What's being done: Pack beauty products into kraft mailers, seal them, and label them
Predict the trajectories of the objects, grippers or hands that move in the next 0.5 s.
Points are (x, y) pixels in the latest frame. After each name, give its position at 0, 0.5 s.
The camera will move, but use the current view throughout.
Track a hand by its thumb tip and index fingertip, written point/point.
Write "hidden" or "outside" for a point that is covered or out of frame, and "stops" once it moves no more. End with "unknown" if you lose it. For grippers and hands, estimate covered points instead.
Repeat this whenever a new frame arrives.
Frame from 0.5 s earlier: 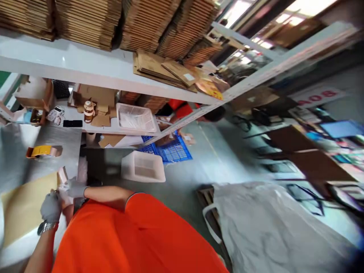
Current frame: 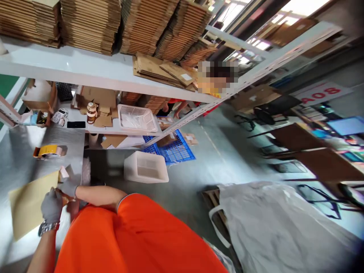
left hand: (57, 190)/(55, 191) (50, 191)/(43, 187)

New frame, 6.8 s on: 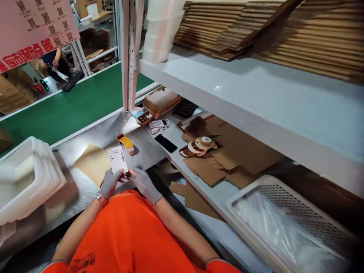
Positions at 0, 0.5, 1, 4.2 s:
white shipping label: (118, 160) (123, 162) (124, 165) hidden
left hand: (124, 169)/(125, 169) (130, 170)/(130, 170) (131, 172)/(131, 172) (85, 187)/(85, 187)
right hand: (128, 168)/(126, 173) (133, 173)/(132, 176) (135, 176)/(134, 178) (101, 171)/(97, 167)

